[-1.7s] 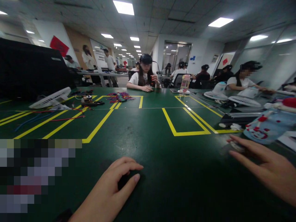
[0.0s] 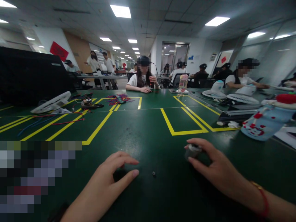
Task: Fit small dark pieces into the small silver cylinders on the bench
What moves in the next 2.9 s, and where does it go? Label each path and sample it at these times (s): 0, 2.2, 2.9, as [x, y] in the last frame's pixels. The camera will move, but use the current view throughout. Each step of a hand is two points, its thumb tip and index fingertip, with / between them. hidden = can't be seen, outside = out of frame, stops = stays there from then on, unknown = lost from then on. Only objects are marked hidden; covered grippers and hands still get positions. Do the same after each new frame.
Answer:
small silver cylinder: [192, 152] hidden [160, 168]
left hand: [136, 169]/[140, 164] [128, 177]/[135, 175] [157, 162]/[162, 162]

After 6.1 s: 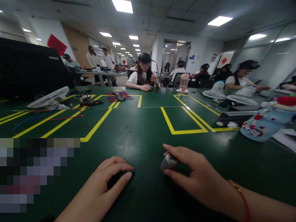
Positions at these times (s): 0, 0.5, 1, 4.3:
small silver cylinder: [168, 163] [161, 164] [194, 153] [242, 153]
small dark ring-shaped piece: hidden [157, 155] [154, 171] hidden
left hand: [131, 174]/[135, 171] [156, 154]/[159, 159] [142, 165]/[149, 159] [129, 170]/[133, 168]
right hand: [171, 173]/[163, 147] [163, 175]/[160, 158] [191, 158]/[193, 146] unknown

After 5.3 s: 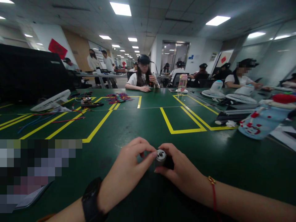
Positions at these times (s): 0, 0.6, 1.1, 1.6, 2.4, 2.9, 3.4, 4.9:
small silver cylinder: [160, 158] [159, 158] [205, 144] [233, 147] [233, 147] [233, 147] [214, 142] [229, 142]
small dark ring-shaped piece: [158, 152] [149, 152] [151, 166] stops
left hand: [157, 153]/[161, 156] [147, 154]/[151, 157] [130, 164]/[135, 159] [128, 168]/[133, 164] [127, 169]/[133, 166] [127, 169]/[133, 166] [129, 169]/[134, 166] [126, 171]/[133, 166]
right hand: [158, 170]/[159, 151] [162, 170]/[159, 152] [204, 149]/[206, 136] [176, 164]/[170, 150] unknown

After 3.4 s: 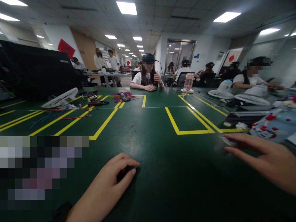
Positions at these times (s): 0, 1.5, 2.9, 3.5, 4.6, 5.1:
small silver cylinder: [225, 146] [240, 146] [236, 146] [236, 146] [165, 165] [166, 164]
small dark ring-shaped piece: [157, 166] [157, 166] hidden hidden hidden [160, 152]
left hand: [134, 169]/[140, 166] [132, 170]/[139, 166] [131, 170]/[139, 169] [131, 171]/[138, 170] [135, 169]/[140, 169] [157, 155]/[161, 157]
right hand: [230, 149]/[226, 137] [237, 147]/[243, 139] unknown

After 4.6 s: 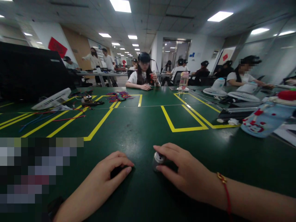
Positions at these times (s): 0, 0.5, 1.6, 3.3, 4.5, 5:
small silver cylinder: [159, 161] [161, 160] hidden [201, 143] [161, 159] [225, 140]
small dark ring-shaped piece: hidden [155, 149] [151, 166] hidden [151, 165] [148, 168]
left hand: [131, 167]/[136, 167] [152, 152]/[156, 154] [132, 162]/[136, 164] [131, 164]/[136, 168] [148, 167]/[154, 167] [125, 164]/[130, 161]
right hand: [162, 169]/[153, 149] [161, 171]/[157, 150] [203, 155]/[204, 135] [208, 146]/[202, 134] [161, 170]/[163, 157] [221, 143]/[227, 136]

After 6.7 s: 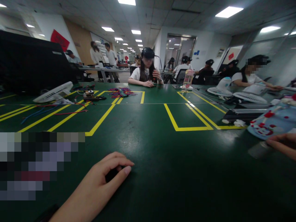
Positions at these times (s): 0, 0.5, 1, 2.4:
small silver cylinder: [259, 150] [259, 150] [239, 144] [163, 183]
left hand: [131, 166]/[135, 168] [131, 167]/[134, 169] [131, 166]/[135, 168] [156, 162]/[172, 192]

